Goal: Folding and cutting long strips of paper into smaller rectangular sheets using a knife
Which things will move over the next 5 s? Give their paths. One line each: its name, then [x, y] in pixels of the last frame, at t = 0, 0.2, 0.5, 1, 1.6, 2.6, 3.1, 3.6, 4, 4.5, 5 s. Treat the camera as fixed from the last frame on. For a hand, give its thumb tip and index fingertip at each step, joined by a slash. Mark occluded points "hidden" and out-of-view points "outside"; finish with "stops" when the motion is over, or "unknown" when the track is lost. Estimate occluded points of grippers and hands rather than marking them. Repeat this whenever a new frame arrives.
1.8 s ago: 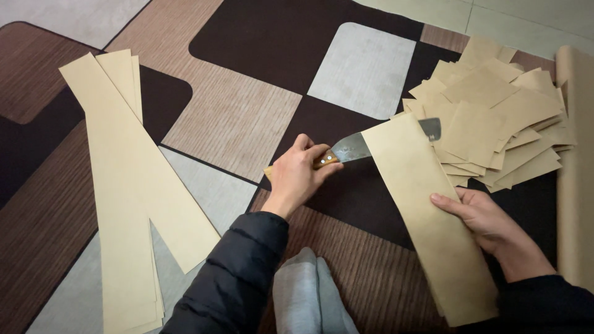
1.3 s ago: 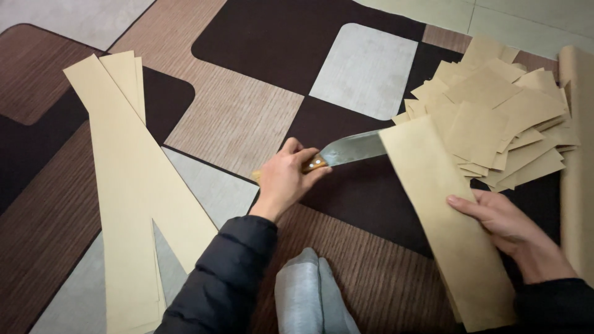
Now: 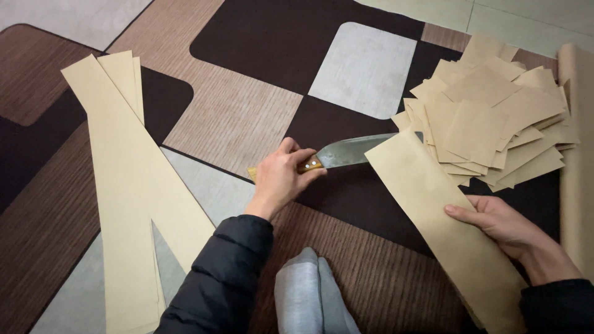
wooden-handled knife: [337, 155] [347, 158] [332, 142] [268, 154] stops
tan paper strip: [443, 227] [430, 228] [436, 235] [426, 219] [378, 164] [337, 178] [361, 201] [363, 206] stops
left hand: [326, 171]/[314, 152] [341, 172]/[330, 154] [323, 159]/[310, 144] [267, 166]/[254, 164] [372, 162]/[372, 163] [295, 164]/[292, 156] [364, 219]/[380, 198] [369, 226]/[376, 198] [335, 204]/[340, 182] [334, 204]/[340, 183] [333, 208]/[338, 186]
right hand: [447, 211]/[442, 217] [435, 210]/[430, 216] [435, 216]/[428, 221] [436, 202]/[439, 208] [383, 197]/[384, 170] [399, 207]/[395, 207] [390, 211]/[385, 214] stops

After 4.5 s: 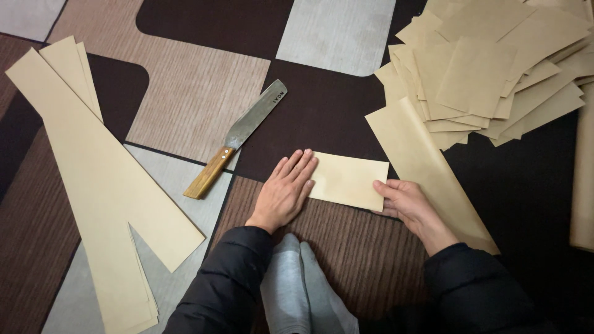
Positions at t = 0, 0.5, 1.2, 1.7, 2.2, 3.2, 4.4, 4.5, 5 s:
wooden-handled knife: [238, 136] [238, 136] [238, 136] [238, 136] [238, 136] [238, 136] [252, 136] [269, 141] [293, 155]
tan paper strip: [345, 180] [348, 180] [347, 178] [347, 178] [350, 176] [340, 207] [409, 161] [416, 158] [427, 154]
left hand: [313, 183]/[317, 158] [313, 187]/[317, 162] [311, 165]/[313, 146] [313, 194]/[314, 155] [315, 207]/[319, 163] [321, 158]/[326, 160] [248, 160]/[231, 144] [262, 163]/[250, 157] [275, 178]/[266, 160]
right hand: [374, 181]/[372, 187] [377, 179]/[376, 185] [379, 176]/[379, 182] [380, 176]/[379, 183] [385, 179]/[386, 180] [353, 220]/[356, 223] [420, 174]/[412, 175] [428, 171]/[417, 171] [434, 169]/[421, 168]

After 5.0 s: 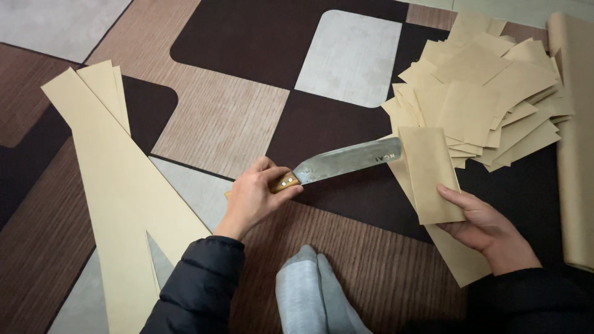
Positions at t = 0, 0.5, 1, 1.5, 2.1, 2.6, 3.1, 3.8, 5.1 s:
wooden-handled knife: [316, 170] [329, 169] [342, 157] [327, 168] [331, 163] [336, 166] [326, 166] [305, 159] [266, 158]
tan paper strip: [432, 175] [404, 177] [390, 179] [410, 181] [403, 179] [388, 186] [401, 185] [384, 201] [374, 185]
left hand: [300, 189]/[290, 173] [315, 190]/[306, 171] [332, 179]/[323, 158] [314, 186]/[303, 168] [320, 181]/[308, 160] [326, 186]/[318, 164] [314, 188]/[304, 166] [292, 179]/[282, 161] [339, 170]/[338, 181]
right hand: [439, 188]/[426, 189] [417, 190]/[411, 191] [400, 192]/[398, 198] [424, 194]/[420, 196] [418, 193]/[413, 193] [398, 198]/[398, 201] [410, 201]/[410, 203] [399, 210]/[398, 213] [405, 202]/[395, 198]

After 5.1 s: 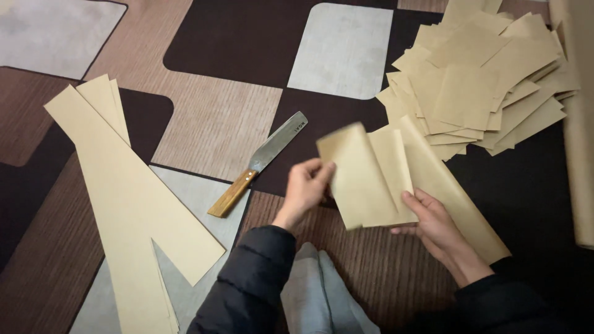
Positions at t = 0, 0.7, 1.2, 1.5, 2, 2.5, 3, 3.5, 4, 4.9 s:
tan paper strip: [369, 178] [378, 180] [486, 86] [488, 54] stops
tan paper strip: [443, 188] [443, 188] [443, 188] [443, 188] [411, 179] [337, 174] [381, 184] [385, 191] stops
left hand: [334, 165]/[334, 177] [349, 167]/[348, 175] [337, 177]/[336, 173] [328, 176]/[326, 172] [344, 169]/[339, 169] [292, 141]/[296, 145] [358, 186]/[367, 158] [404, 234]/[396, 190] [349, 194]/[354, 171] [347, 197]/[352, 174]
right hand: [404, 193]/[395, 189] [395, 199]/[392, 194] [496, 106]/[509, 109] [465, 164]/[485, 161] [413, 186]/[411, 180] [400, 213]/[397, 207] [412, 194]/[407, 197] [417, 186]/[406, 198] [406, 193]/[404, 201] [404, 194]/[402, 201]

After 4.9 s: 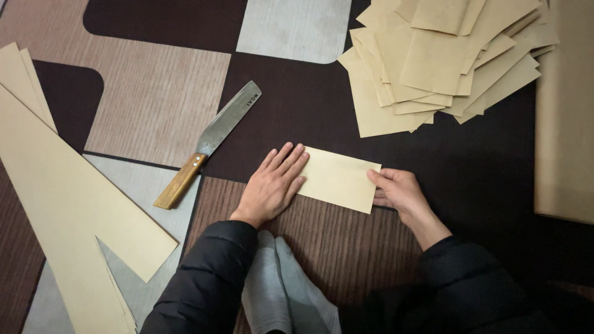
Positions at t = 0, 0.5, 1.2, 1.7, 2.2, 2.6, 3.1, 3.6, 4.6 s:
tan paper strip: [335, 179] [335, 177] [334, 178] [334, 178] [335, 182] [337, 182] [344, 157] [325, 184] [340, 177]
left hand: [304, 179]/[310, 154] [299, 162]/[302, 146] [301, 174]/[306, 147] [302, 168]/[304, 147] [298, 175]/[303, 167] [300, 196]/[303, 162] [306, 152]/[296, 136] [307, 164]/[306, 166] [239, 149]/[230, 133]
right hand: [368, 171]/[366, 176] [368, 170]/[368, 177] [369, 170]/[368, 176] [370, 170]/[369, 176] [369, 171]/[368, 176] [369, 170]/[369, 175] [381, 155]/[379, 161] [342, 190]/[342, 195] [356, 185]/[354, 184]

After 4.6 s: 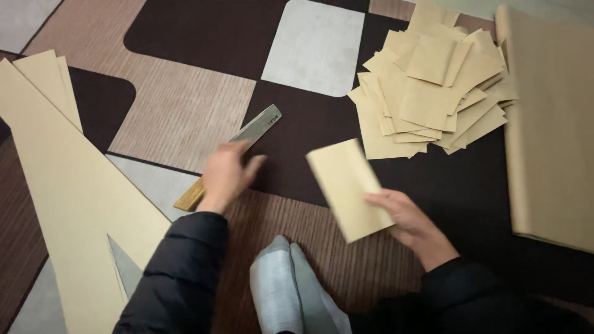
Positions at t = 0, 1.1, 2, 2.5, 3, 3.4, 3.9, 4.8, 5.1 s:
wooden-handled knife: [236, 146] [314, 136] [334, 116] [301, 155] [297, 180] [293, 180] [320, 160] [294, 158] [311, 158]
tan paper strip: [350, 190] [361, 171] [358, 185] [402, 168] [407, 163] [405, 164] [369, 172] [382, 173] [364, 180]
left hand: [263, 158]/[254, 144] [321, 167]/[309, 165] [340, 161]/[332, 164] [282, 180]/[278, 169] [272, 196]/[271, 182] [268, 195]/[266, 185] [301, 181]/[298, 162] [273, 182]/[271, 156] [293, 179]/[291, 154]
right hand: [364, 198]/[361, 198] [375, 188]/[380, 186] [361, 195]/[356, 193] [410, 176]/[402, 178] [411, 172]/[405, 174] [411, 172]/[405, 173] [377, 182]/[377, 182] [392, 183]/[392, 186] [374, 188]/[374, 190]

